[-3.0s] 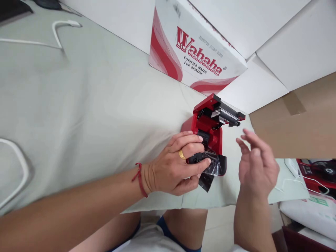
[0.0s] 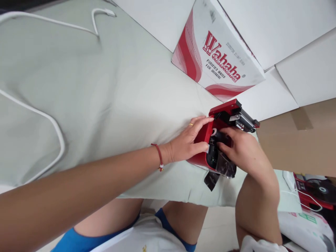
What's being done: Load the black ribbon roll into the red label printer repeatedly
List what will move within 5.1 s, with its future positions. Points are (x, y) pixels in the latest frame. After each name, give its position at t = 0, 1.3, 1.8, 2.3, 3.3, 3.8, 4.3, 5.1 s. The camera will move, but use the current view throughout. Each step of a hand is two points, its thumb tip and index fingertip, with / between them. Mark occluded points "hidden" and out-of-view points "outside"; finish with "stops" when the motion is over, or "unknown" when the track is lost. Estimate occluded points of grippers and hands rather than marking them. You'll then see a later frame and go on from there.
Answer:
red label printer: (215, 140) (219, 142) (217, 139) (218, 140) (218, 140) (223, 144) (224, 143) (221, 144)
black ribbon roll: (220, 137) (226, 185) stops
black ribbon roll: (212, 180) (244, 169) (233, 153) (219, 138) (217, 138) (223, 146) (231, 162) (234, 163)
left hand: (206, 147)/(214, 120) (206, 147)/(215, 121) (205, 146)/(215, 121) (205, 146)/(215, 121) (206, 146)/(214, 122) (216, 171)/(227, 142) (214, 155)/(226, 127) (210, 148)/(215, 118)
right hand: (220, 141)/(216, 134) (242, 173)/(243, 166) (238, 160)/(230, 152) (222, 132)/(214, 126) (223, 157)/(215, 150) (260, 143)/(255, 130) (264, 154)/(242, 142) (237, 181)/(228, 165)

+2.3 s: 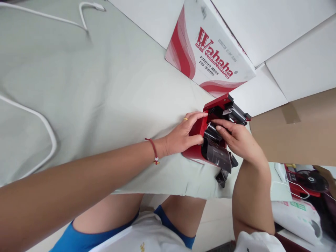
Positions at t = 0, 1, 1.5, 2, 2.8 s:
black ribbon roll: (213, 132) (211, 132) (217, 138) (224, 153) (227, 154)
left hand: (201, 141)/(209, 116) (201, 140)/(209, 118) (211, 163)/(221, 135) (209, 147)/(219, 121) (205, 142)/(210, 114)
right hand: (216, 127)/(209, 122) (218, 150)/(209, 144) (252, 136)/(248, 125) (255, 146)/(236, 136) (231, 172)/(223, 157)

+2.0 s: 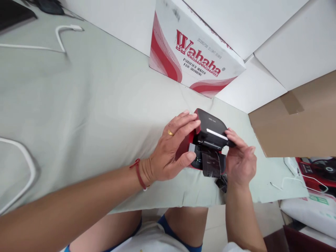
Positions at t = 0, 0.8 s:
left hand: (196, 156)/(205, 125) (195, 148)/(197, 117)
right hand: (251, 147)/(229, 137) (226, 179)/(216, 163)

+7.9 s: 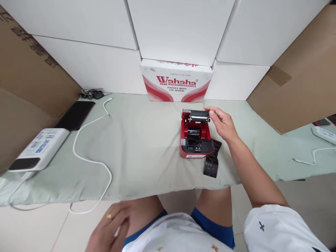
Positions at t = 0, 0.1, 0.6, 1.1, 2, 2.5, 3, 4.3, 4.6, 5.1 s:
black ribbon roll: (194, 133) (194, 133) (196, 138) (199, 142) (201, 147) (197, 133) hidden (234, 138) (228, 161) (228, 161)
black ribbon roll: (214, 148) (214, 148) (214, 148) (214, 148) (214, 148) (214, 148) (214, 148) (214, 148) (217, 145) (214, 134)
left hand: (126, 218)/(135, 213) (152, 192)/(163, 184) (195, 158)/(203, 150) (183, 148)/(186, 130) (184, 142)/(173, 119) (183, 142)/(179, 122) (184, 142)/(180, 124) stops
right hand: (209, 111)/(202, 110) (209, 115)/(203, 113) (211, 124)/(203, 120) (211, 138)/(201, 134) (204, 162)/(197, 155) (202, 140)/(199, 145) unknown

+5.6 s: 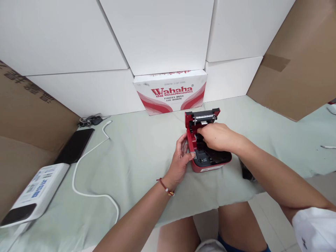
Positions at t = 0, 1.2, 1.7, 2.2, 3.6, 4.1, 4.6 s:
black ribbon roll: (247, 172) (247, 172) (247, 172) (247, 172) (247, 172) (245, 150) (261, 151)
black ribbon roll: (203, 139) (203, 140) (209, 151) (209, 157) (243, 124) (229, 149) (229, 149)
left hand: (195, 152)/(188, 134) (202, 171)/(212, 160) (186, 156)/(189, 140) (192, 153)/(179, 132) (193, 152)/(185, 133) stops
right hand: (207, 137)/(201, 138) (224, 117)/(214, 110) (226, 134)/(215, 140) (229, 163)/(216, 156) (241, 129)/(236, 128) (246, 146)/(240, 145) (261, 154)/(253, 145)

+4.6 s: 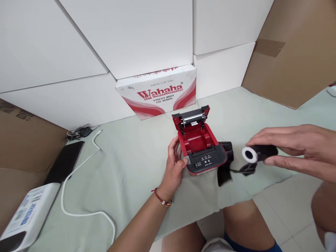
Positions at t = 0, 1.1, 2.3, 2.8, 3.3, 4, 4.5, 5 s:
black ribbon roll: (259, 153) (200, 141) (199, 155) (200, 149) (197, 144) (213, 133) (225, 124) (225, 124)
black ribbon roll: (226, 149) (226, 149) (226, 149) (226, 149) (226, 149) (226, 149) (233, 151) hidden
left hand: (187, 156)/(179, 136) (199, 180)/(204, 162) (187, 157)/(170, 135) (188, 156)/(175, 136) (187, 156)/(180, 138) stops
right hand: (260, 156)/(250, 145) (196, 107)/(187, 103) (224, 160)/(222, 166) (206, 145)/(206, 153) (204, 143)/(202, 145) unknown

